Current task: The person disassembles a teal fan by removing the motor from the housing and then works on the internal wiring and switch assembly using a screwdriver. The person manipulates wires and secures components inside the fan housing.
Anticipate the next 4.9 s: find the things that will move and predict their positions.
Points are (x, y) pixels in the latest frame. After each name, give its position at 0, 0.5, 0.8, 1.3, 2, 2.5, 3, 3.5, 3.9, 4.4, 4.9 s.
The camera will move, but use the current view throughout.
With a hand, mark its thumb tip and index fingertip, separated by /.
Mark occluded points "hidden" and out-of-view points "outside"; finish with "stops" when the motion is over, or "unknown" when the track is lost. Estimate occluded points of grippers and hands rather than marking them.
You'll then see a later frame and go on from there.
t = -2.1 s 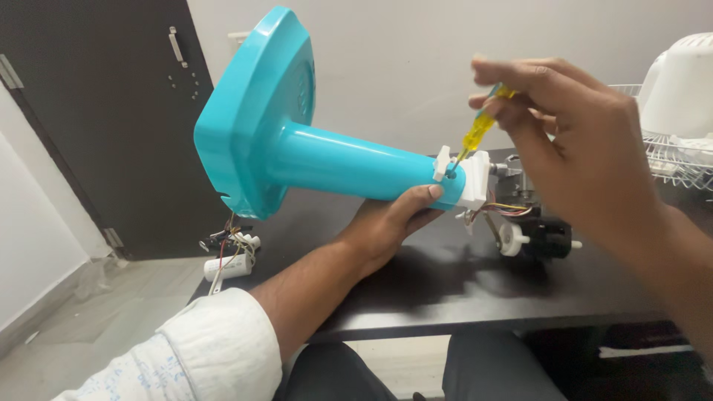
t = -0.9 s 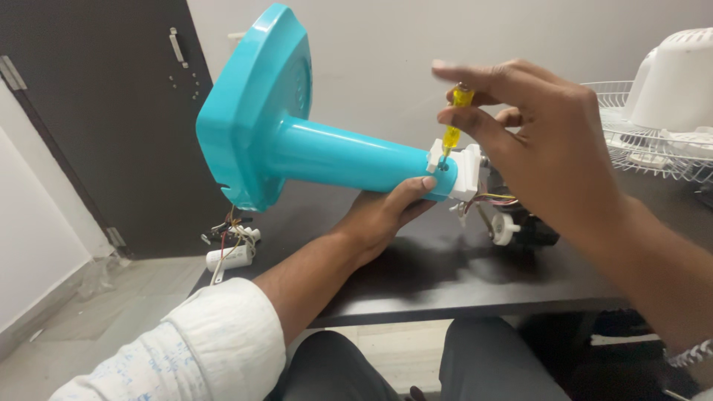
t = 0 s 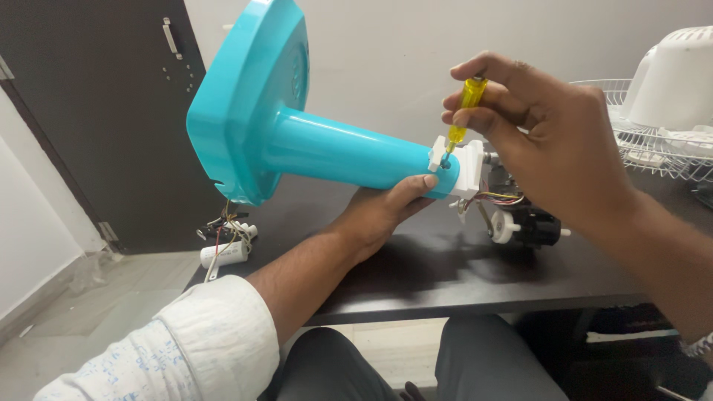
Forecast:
teal fan base housing: (278, 134) (276, 134) (273, 136) (273, 133) (280, 138) (282, 143) (282, 146) (284, 147) (283, 147) (288, 147) (294, 149)
yellow screwdriver: (462, 118) (469, 121) (474, 121) (537, 102) (636, 207) (631, 216) (636, 217) (641, 217) stops
metal fan motor: (524, 209) (515, 209) (510, 206) (534, 188) (511, 186) (505, 191) (502, 189) (504, 184) (502, 182) (511, 181) (508, 183)
white tilt knob: (437, 153) (437, 154) (434, 154) (439, 153) (428, 139) (421, 143) stops
left hand: (432, 177)/(434, 164) (433, 179)/(435, 164) (431, 177)/(433, 164) (434, 177)/(433, 161) (420, 164)/(415, 165) (416, 161)/(413, 169) (420, 166)/(415, 169) (419, 186)/(429, 188) (416, 187)/(428, 191) (420, 229)/(426, 216) (245, 181)/(211, 146)
right hand: (465, 114)/(459, 72) (468, 113)/(480, 68) (474, 111)/(490, 66) (558, 102)/(582, 74) (648, 208)/(660, 209) (620, 206)/(647, 198) (522, 191)/(566, 159) (481, 204)/(527, 155) (485, 204)/(529, 156) (488, 203)/(537, 153) (490, 209)/(533, 150)

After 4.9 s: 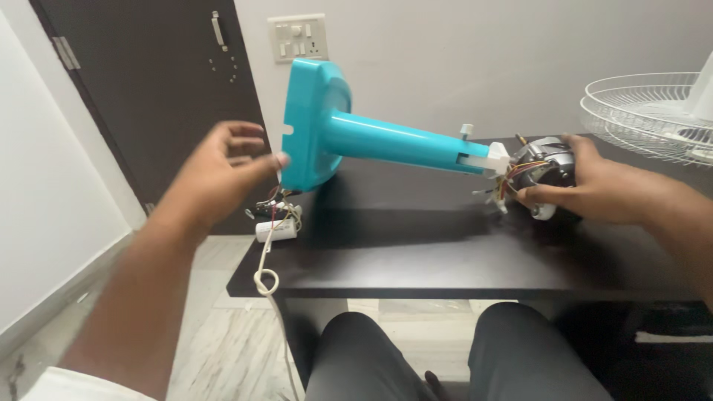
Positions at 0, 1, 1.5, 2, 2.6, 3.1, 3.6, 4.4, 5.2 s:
teal fan base housing: (334, 131) (336, 132) (347, 142) (340, 139) (329, 135) (326, 134) (324, 135) (316, 139) (319, 125)
metal fan motor: (546, 175) (542, 167) (544, 162) (546, 166) (547, 174) (548, 180) (548, 180) (549, 186) (555, 189)
left hand: (286, 162)/(254, 128) (307, 208)/(293, 174) (330, 195)/(288, 137) (447, 174)/(417, 164) (425, 127)/(415, 142) (443, 135)/(437, 142) (441, 140)/(437, 147) (433, 147)/(432, 152) (440, 144)/(436, 141)
right hand: (526, 200)/(575, 142) (540, 180)/(559, 139) (541, 176)/(558, 130) (532, 138)/(561, 108) (530, 145)/(556, 129) (454, 102)/(478, 135) (449, 126)/(458, 137) (464, 139)/(454, 133) (460, 142)/(470, 127)

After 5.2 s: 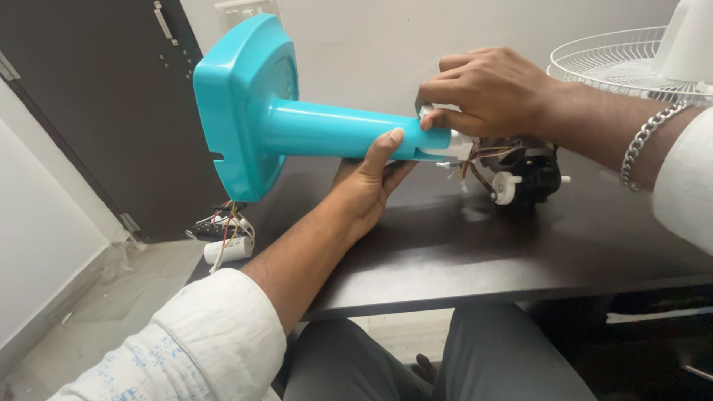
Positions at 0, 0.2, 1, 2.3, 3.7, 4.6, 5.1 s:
right hand: (422, 126)/(433, 108) (418, 116)/(426, 100) (424, 107)/(435, 121) (434, 110)/(411, 101) (427, 114)/(424, 82) (438, 112)/(403, 93) (439, 92)/(431, 78)

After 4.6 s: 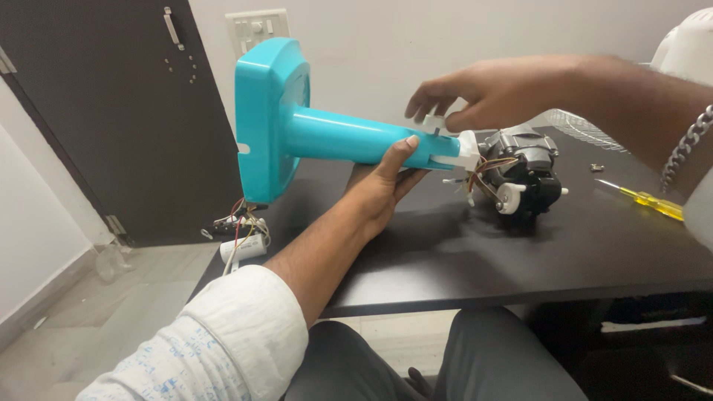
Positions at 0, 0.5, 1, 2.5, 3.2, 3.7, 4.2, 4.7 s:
teal fan base housing: (294, 130) (295, 130) (295, 132) (292, 134) (295, 132) (298, 139) (312, 121) (342, 147)
metal fan motor: (521, 173) (521, 173) (521, 173) (507, 164) (502, 173) (501, 177) (510, 161) (515, 152)
white tilt knob: (436, 121) (440, 121) (437, 121) (425, 115) (421, 115) (421, 125) (424, 126) (432, 125)
wired switch assembly with capacitor: (239, 235) (239, 235) (239, 235) (239, 235) (239, 235) (239, 235) (264, 240) (283, 244)
left hand: (414, 139)/(414, 140) (415, 139)/(416, 140) (412, 137)/(414, 143) (416, 142)/(399, 136) (419, 143)/(396, 133) (417, 145)/(398, 142) (388, 183)/(377, 189) (313, 199)/(308, 186)
right hand: (445, 127)/(412, 107) (446, 108)/(438, 94) (472, 123)/(482, 86) (496, 169)/(500, 122) (480, 204)/(515, 130) (486, 207)/(498, 135) (514, 189)/(501, 121) (527, 178)/(519, 112)

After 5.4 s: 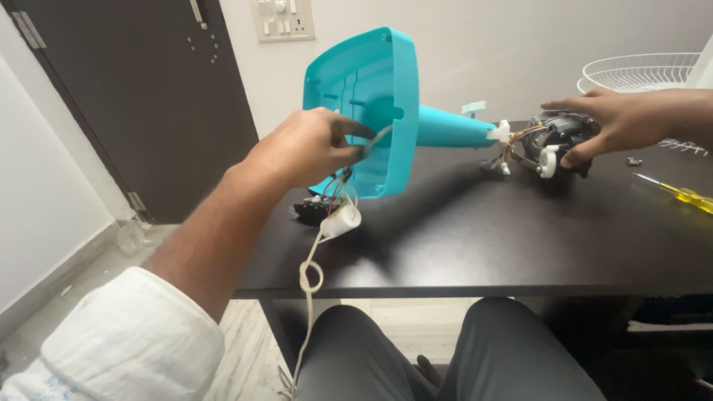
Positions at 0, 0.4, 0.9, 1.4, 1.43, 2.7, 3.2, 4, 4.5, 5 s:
teal fan base housing: (373, 115) (368, 127) (362, 121) (372, 129) (373, 129) (453, 150) (455, 143) (449, 155) (444, 161) (428, 159)
wired switch assembly with capacitor: (328, 213) (320, 216) (320, 216) (320, 216) (320, 216) (410, 264) (414, 260) (422, 271) (410, 276) (410, 276)
left hand: (359, 155)/(368, 137) (361, 154)/(338, 57) (354, 133)/(351, 38) (370, 117)/(345, 46) (372, 117)/(346, 47) (454, 143)/(455, 40) (348, 45)/(314, 23) (402, 69)/(416, 40) (456, 101)/(474, 71) (471, 98)/(485, 74)
right hand: (564, 166)/(551, 108) (575, 178)/(568, 108) (571, 178)/(578, 115) (574, 178)/(587, 111) (574, 177)/(585, 110) (558, 85)/(523, 86) (523, 120)/(529, 86) (523, 129)/(528, 105) (524, 139)/(538, 108) (517, 142)/(531, 113)

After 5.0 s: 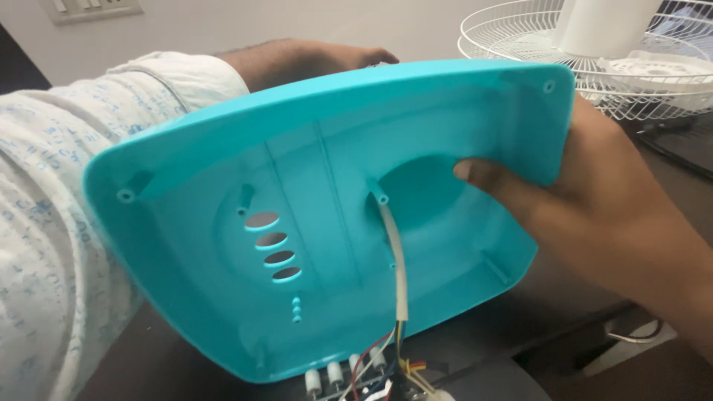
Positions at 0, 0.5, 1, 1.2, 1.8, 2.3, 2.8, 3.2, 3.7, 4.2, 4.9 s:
teal fan base housing: (345, 212) (337, 227) (345, 209) (331, 206) (315, 187) (330, 215) (297, 238) (277, 229) (257, 244) (289, 222) (280, 185)
wired switch assembly with capacitor: (368, 381) (368, 381) (368, 381) (368, 381) (368, 381) (368, 381) (368, 381) (368, 381) outside (325, 386) (303, 334)
left hand: (384, 93)/(394, 60) (369, 97)/(373, 70) (283, 148)/(279, 130) (262, 155)/(257, 139) (238, 137)/(227, 127) (224, 106)/(215, 104) (274, 105)/(289, 75) (311, 84)/(311, 72) (268, 54)/(261, 56) (61, 267)/(93, 180) (151, 271)/(86, 208)
right hand: (465, 175)/(473, 126) (465, 185)/(483, 147) (451, 173)/(467, 126) (440, 169)/(456, 121) (408, 143)/(403, 89) (422, 159)/(411, 107) (405, 166)/(392, 116) (398, 167)/(393, 118) (366, 185)/(367, 136) (362, 175)/(366, 131) (367, 118)/(375, 102)

